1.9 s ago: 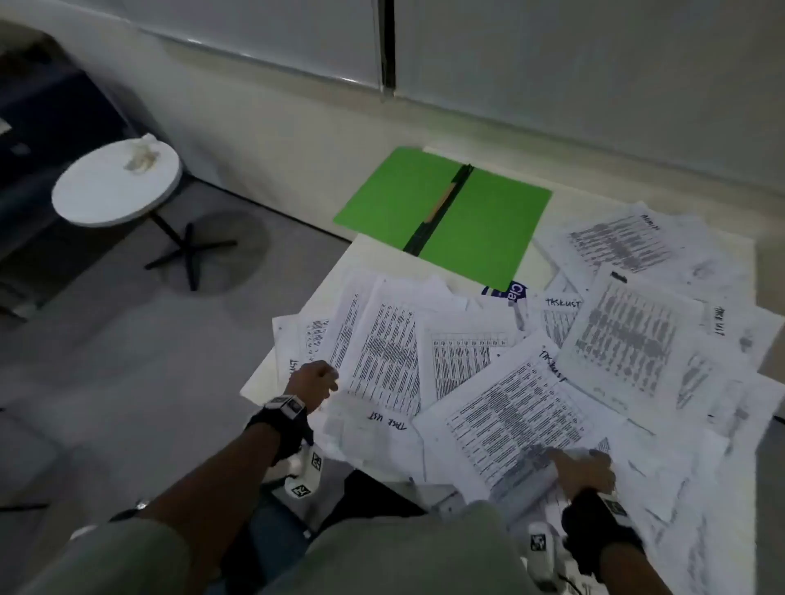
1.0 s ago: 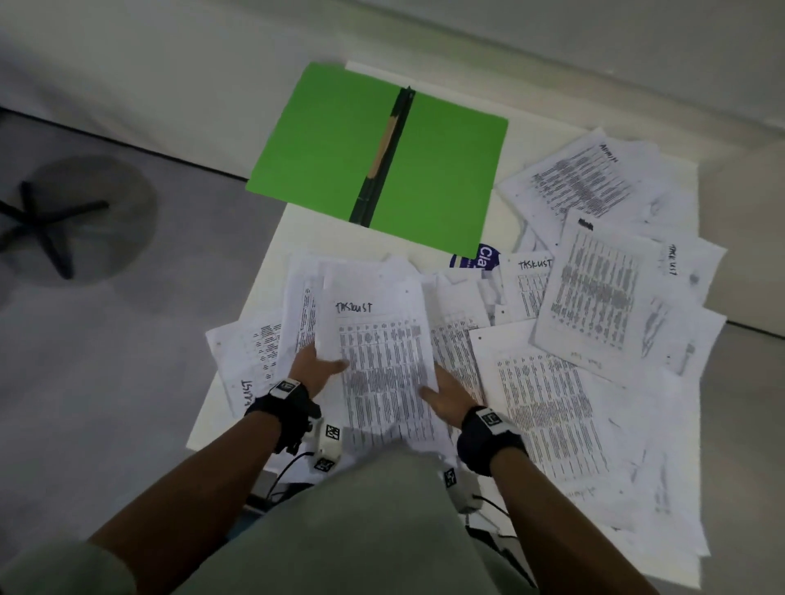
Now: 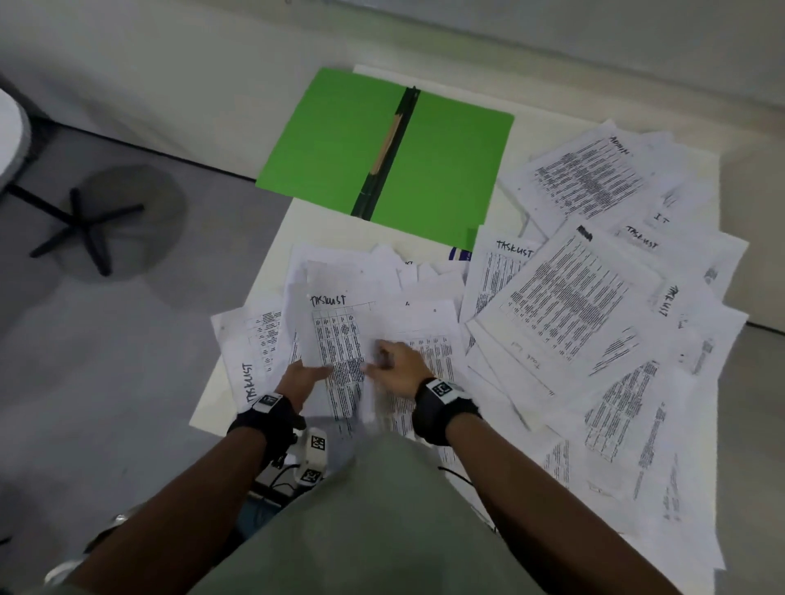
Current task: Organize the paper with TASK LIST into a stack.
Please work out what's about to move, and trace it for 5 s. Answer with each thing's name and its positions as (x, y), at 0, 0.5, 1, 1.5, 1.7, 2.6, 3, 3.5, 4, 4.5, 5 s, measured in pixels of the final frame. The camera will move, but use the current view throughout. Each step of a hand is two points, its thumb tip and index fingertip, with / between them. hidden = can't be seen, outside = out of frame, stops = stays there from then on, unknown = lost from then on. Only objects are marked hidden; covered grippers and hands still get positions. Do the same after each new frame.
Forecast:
stack of printed papers: (350, 350) (371, 363) (348, 358) (344, 368) (345, 365) (321, 376) (322, 376) (327, 375) (320, 365) stops
printed sheet labeled TASKLIST: (340, 350) (322, 334) hidden hidden hidden hidden hidden hidden hidden hidden hidden
printed sheet labeled IT: hidden hidden hidden hidden hidden (423, 344) (422, 310) (424, 235) (325, 368) stops
left hand: (337, 367)/(330, 363) (349, 370)/(335, 363) (309, 354)/(297, 347) (308, 370)/(303, 355) (309, 372)/(303, 358) (297, 377)/(285, 368) (291, 376)/(283, 369) (291, 369)/(284, 358) (289, 354)/(290, 350) (293, 376)/(288, 364) (293, 370)/(283, 361)
right hand: (358, 367)/(375, 352) (425, 371)/(445, 348) (457, 365)/(470, 337) (419, 364)/(418, 336) (411, 358)/(408, 324) (427, 324)/(441, 298) (458, 286)/(462, 277) (482, 229)/(486, 225) (365, 339)/(371, 333) (420, 307)/(427, 297) (417, 319)/(425, 319)

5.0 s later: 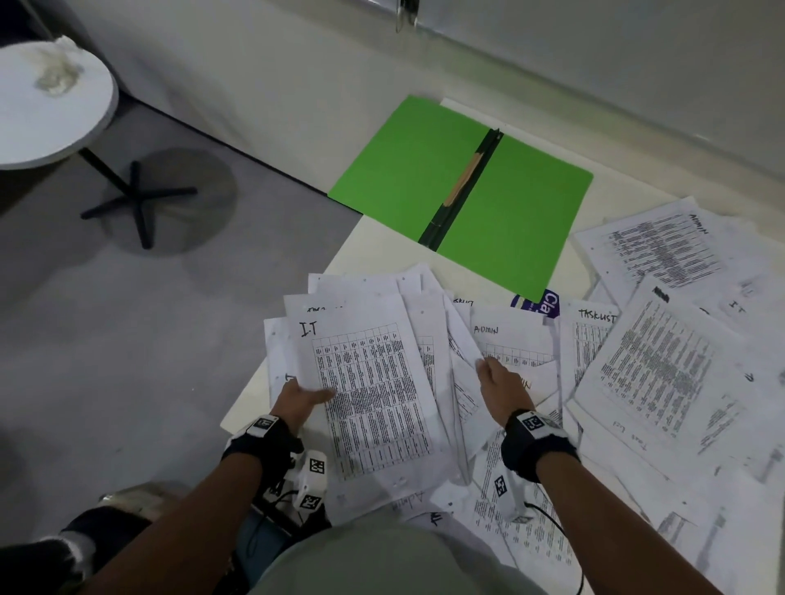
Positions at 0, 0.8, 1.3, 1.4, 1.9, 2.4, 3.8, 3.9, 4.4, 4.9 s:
stack of printed papers: (370, 395) (362, 400) (370, 402) (367, 401) (364, 392) (400, 388) (326, 355) (326, 358) (328, 376) (323, 386)
printed sheet labeled Task list: (469, 380) (474, 325) (370, 409) (367, 408) (360, 405) hidden (322, 363) (322, 366) (325, 385) (317, 390)
printed sheet labeled ADMIN: (520, 393) (520, 393) (520, 393) (520, 393) (520, 393) (520, 393) (520, 393) (520, 393) (461, 321) (408, 332)
left hand: (338, 391)/(329, 379) (337, 375)/(324, 370) (299, 353)/(314, 356) (305, 352)/(320, 356) (335, 399)/(333, 376) (368, 399)/(375, 398) (296, 350)/(285, 332) (295, 351)/(284, 332) (302, 370)/(292, 350) (293, 332)/(288, 347)
right hand: (477, 364)/(481, 365) (529, 373)/(550, 357) (433, 418)/(429, 398) (440, 398)/(447, 384) (405, 400)/(420, 373) (428, 400)/(441, 378) (479, 437)/(437, 386) (475, 431)/(444, 396) (511, 299)/(509, 296) (445, 349)/(459, 320)

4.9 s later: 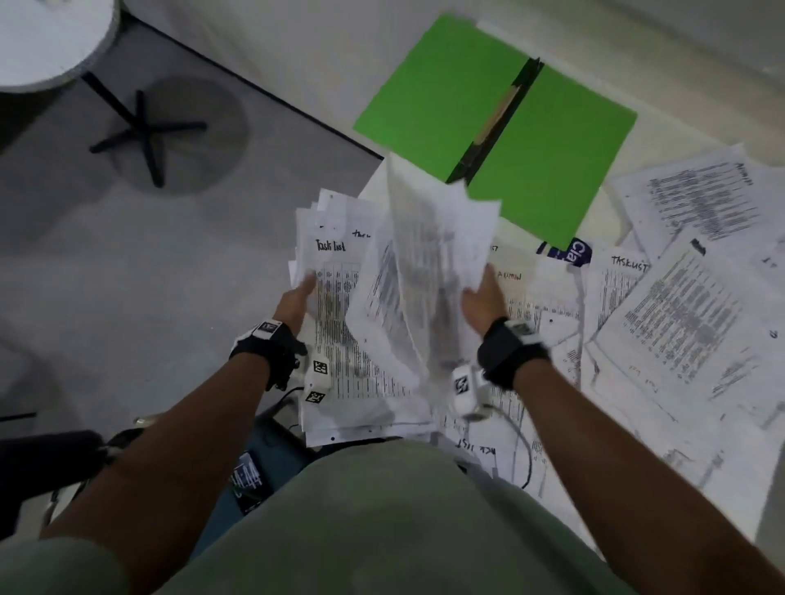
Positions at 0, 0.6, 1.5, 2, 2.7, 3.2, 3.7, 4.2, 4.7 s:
stack of printed papers: (350, 321) (344, 299) (197, 290) (235, 294) (281, 289) (313, 290) (350, 300) (320, 291) (304, 286)
printed sheet labeled ADMIN: (429, 276) (344, 304) (193, 292) (227, 302) (272, 295) (287, 272) (286, 286) hidden hidden
printed sheet labeled TASKLIST: hidden hidden (349, 316) (339, 322) (340, 198) (355, 268) (354, 286) (304, 289) (289, 286)
left hand: (322, 267)/(314, 284) (308, 301)/(307, 290) (161, 303)/(159, 295) (193, 312)/(190, 297) (237, 294)/(234, 281) (294, 302)/(290, 288) (296, 297)/(291, 288) (287, 293)/(274, 283) (264, 285)/(256, 271)
right hand: (471, 290)/(486, 262) (453, 315)/(448, 308) (392, 325)/(358, 263) (407, 315)/(374, 302) (418, 172)/(412, 165) (401, 287)/(439, 264) (434, 268)/(440, 263) (395, 298)/(401, 262) (430, 328)/(402, 330)

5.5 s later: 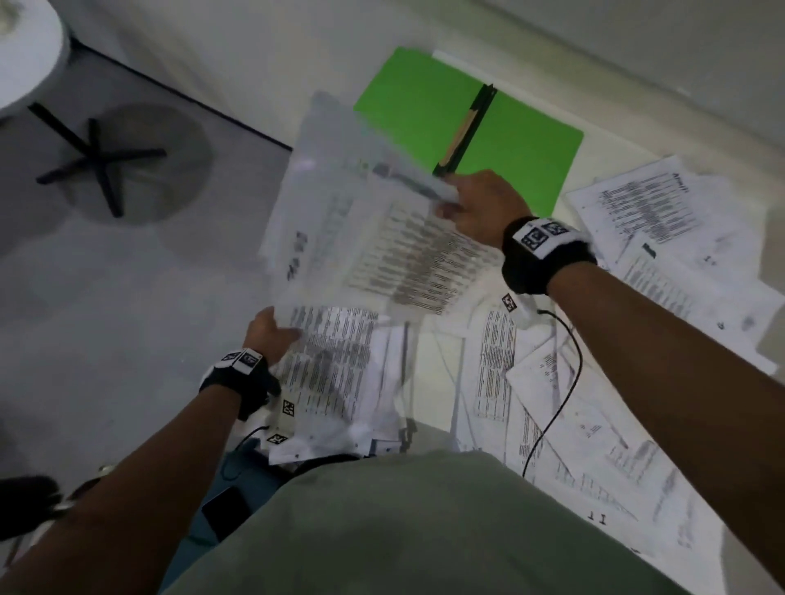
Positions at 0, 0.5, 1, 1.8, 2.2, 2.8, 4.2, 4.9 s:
stack of printed papers: (337, 368) (336, 370) (358, 329) (388, 308) (418, 179) (388, 274) (368, 279) (381, 259)
printed sheets labeled TASK LIST: (386, 233) (429, 265) (362, 335) (388, 320) hidden hidden hidden hidden
left hand: (298, 326)/(284, 312) (308, 345)/(299, 335) (326, 328)/(310, 325) (341, 328)/(337, 306) (347, 244)/(341, 226) (335, 255)/(321, 225) (302, 181)/(293, 216) (317, 207)/(305, 212)
right hand: (439, 206)/(433, 190) (489, 242)/(505, 222) (396, 353)/(426, 319) (426, 324)/(444, 316) (456, 250)/(479, 209) (431, 288)/(453, 244) (461, 192)/(474, 258) (427, 233)/(441, 233)

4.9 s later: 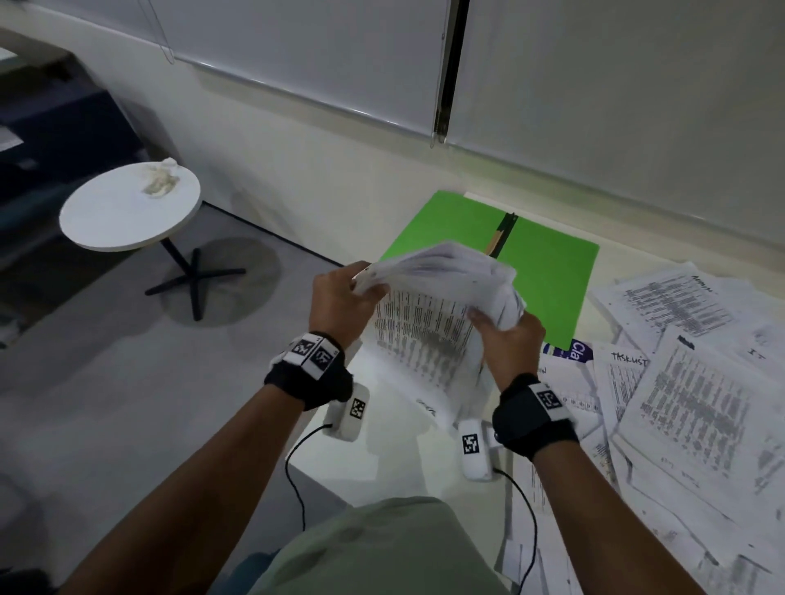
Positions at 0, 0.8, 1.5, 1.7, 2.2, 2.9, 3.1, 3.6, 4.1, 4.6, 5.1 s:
stack of printed papers: (432, 325) (422, 305) (426, 376) (431, 360) (432, 356) (408, 358) (410, 356) (397, 328) (456, 310) (438, 316) (427, 314)
left hand: (385, 284)/(377, 288) (325, 293)/(323, 268) (358, 381)/(357, 362) (367, 347)/(365, 349) (337, 313)/(360, 331) (354, 318)/(361, 340) (361, 321)/(364, 337) (359, 382)/(319, 343) (403, 323)/(397, 298) (411, 312)/(405, 293) (378, 262)/(381, 286)
right hand: (468, 305)/(480, 307) (510, 321)/(523, 293) (495, 406)/(501, 387) (488, 399)/(497, 374) (519, 362)/(508, 355) (470, 375)/(467, 341) (437, 352)/(443, 299) (437, 317)/(447, 314) (474, 340)/(490, 314) (455, 331)/(483, 306) (484, 267)/(468, 278)

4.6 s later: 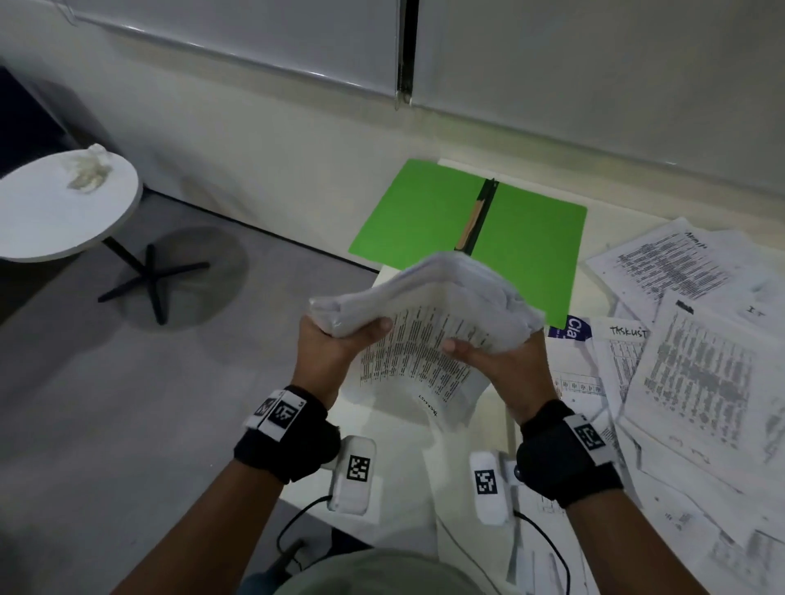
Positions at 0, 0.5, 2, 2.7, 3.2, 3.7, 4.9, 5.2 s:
stack of printed papers: (423, 329) (410, 333) (427, 344) (434, 330) (403, 382) (406, 375) (417, 270) (412, 305)
left hand: (391, 327)/(380, 306) (342, 274)/(349, 303) (382, 356)/(377, 338) (386, 365)/(373, 365) (363, 397)/(344, 387) (366, 340)/(349, 342) (373, 278)/(377, 249) (377, 327)/(373, 317)
right hand: (446, 347)/(475, 306) (477, 269)/(457, 280) (445, 371)/(467, 338) (442, 387)/(458, 380) (428, 422)/(460, 421) (443, 382)/(463, 387) (442, 294)/(468, 261) (423, 342)/(438, 328)

